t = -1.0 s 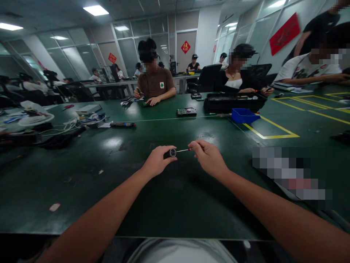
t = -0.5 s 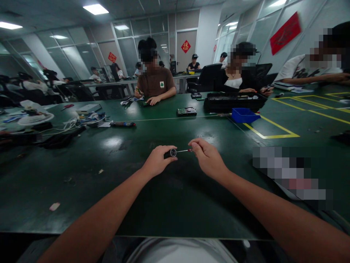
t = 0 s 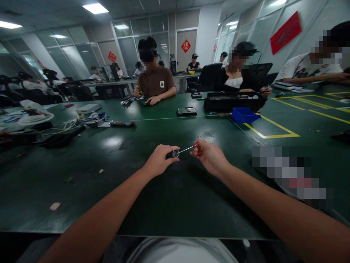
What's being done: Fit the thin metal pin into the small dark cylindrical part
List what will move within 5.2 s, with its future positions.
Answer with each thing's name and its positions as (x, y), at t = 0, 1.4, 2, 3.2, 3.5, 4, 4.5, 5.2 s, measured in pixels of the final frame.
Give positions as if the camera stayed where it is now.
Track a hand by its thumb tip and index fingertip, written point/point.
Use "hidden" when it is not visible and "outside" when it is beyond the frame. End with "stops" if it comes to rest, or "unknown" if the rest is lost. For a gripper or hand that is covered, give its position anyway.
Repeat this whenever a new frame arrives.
right hand: (196, 137)/(195, 143) (189, 146)/(187, 151) (192, 144)/(185, 142) (192, 145)/(190, 145) (194, 143)/(192, 143) (191, 146)/(188, 148) (191, 146)/(188, 147) (197, 137)/(195, 141)

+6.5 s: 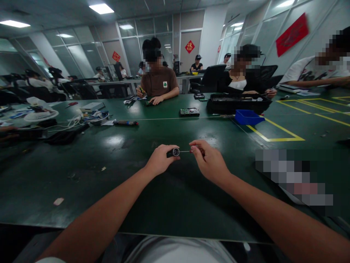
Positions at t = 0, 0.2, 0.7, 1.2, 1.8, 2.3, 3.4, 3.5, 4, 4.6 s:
small dark cylindrical part with silver rim: (173, 153) (173, 152) (174, 150) (174, 151) (171, 149) (171, 148) (172, 149) (172, 148) (184, 155) (175, 149)
thin metal pin tool with red grip: (189, 151) (189, 151) (192, 146) (190, 148) (185, 149) (185, 148) (192, 144) (194, 141) (197, 136) (196, 137)
left hand: (178, 158)/(179, 148) (178, 157)/(179, 148) (179, 154)/(181, 146) (179, 155)/(180, 146) (175, 152)/(177, 144) (174, 151)/(176, 143) (176, 153)/(176, 147) (176, 152)/(177, 145) (192, 157)/(191, 154) (181, 151)/(182, 149)
right hand: (192, 148)/(188, 147) (193, 148)/(189, 146) (202, 137)/(199, 142) (195, 143)/(193, 144) (190, 148)/(187, 147) (190, 148)/(187, 146) (201, 141)/(197, 141) (203, 140)/(201, 137) stops

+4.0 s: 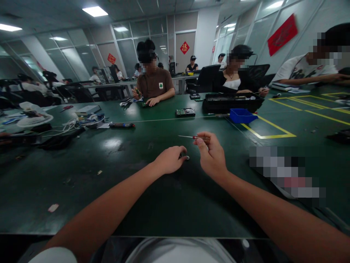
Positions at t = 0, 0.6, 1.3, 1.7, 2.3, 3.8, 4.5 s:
small dark cylindrical part with silver rim: (180, 155) (171, 149) (62, 157) (26, 171) (28, 175) hidden (31, 175)
thin metal pin tool with red grip: (191, 137) (190, 137) (189, 140) (188, 141) (187, 141) stops
left hand: (187, 157)/(187, 154) (176, 151)/(178, 150) (64, 153)/(64, 149) (27, 169)/(29, 161) (33, 174)/(33, 166) unknown
right hand: (198, 139)/(196, 135) (198, 139)/(196, 135) (196, 141)/(193, 138) (194, 141)/(192, 138) (194, 141)/(192, 139) (192, 142)/(189, 140) (191, 143)/(189, 141)

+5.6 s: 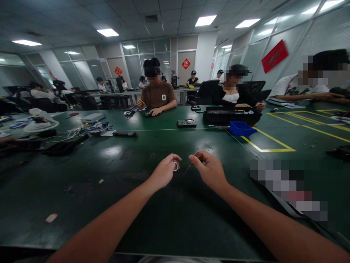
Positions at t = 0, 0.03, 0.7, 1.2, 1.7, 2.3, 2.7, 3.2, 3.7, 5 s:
thin metal pin tool with red grip: (189, 167) (189, 167) (186, 158) (185, 161) (186, 162) (187, 158) (188, 159) (186, 162) (187, 162) (188, 158)
right hand: (190, 155)/(192, 162) (190, 155)/(192, 162) (193, 156)/(190, 155) (188, 159)/(195, 167) (191, 156)/(187, 161) (193, 154)/(192, 155) (197, 150)/(195, 153) (189, 158)/(190, 160) (191, 157)/(188, 161) (197, 151)/(195, 153)

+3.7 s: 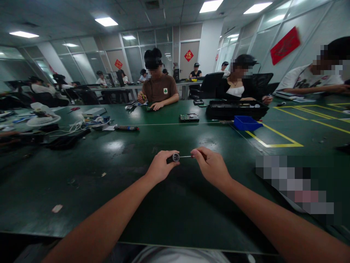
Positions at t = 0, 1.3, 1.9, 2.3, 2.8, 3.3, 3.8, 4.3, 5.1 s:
right hand: (194, 151)/(191, 155) (200, 145)/(198, 147) (195, 147)/(200, 157) (191, 154)/(193, 155) (194, 150)/(189, 153) (196, 151)/(194, 151) (202, 142)/(199, 149) (202, 144)/(198, 147) (201, 145)/(199, 150)

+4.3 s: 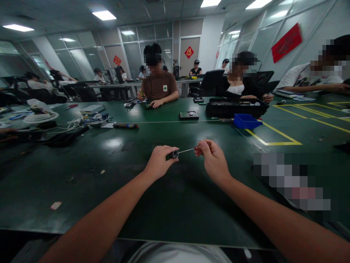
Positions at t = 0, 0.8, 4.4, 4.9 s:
small dark cylindrical part with silver rim: (173, 155) (173, 157) (34, 170) (34, 171)
left hand: (177, 159)/(179, 150) (177, 162)/(178, 152) (37, 168)/(36, 161) (37, 169)/(34, 162)

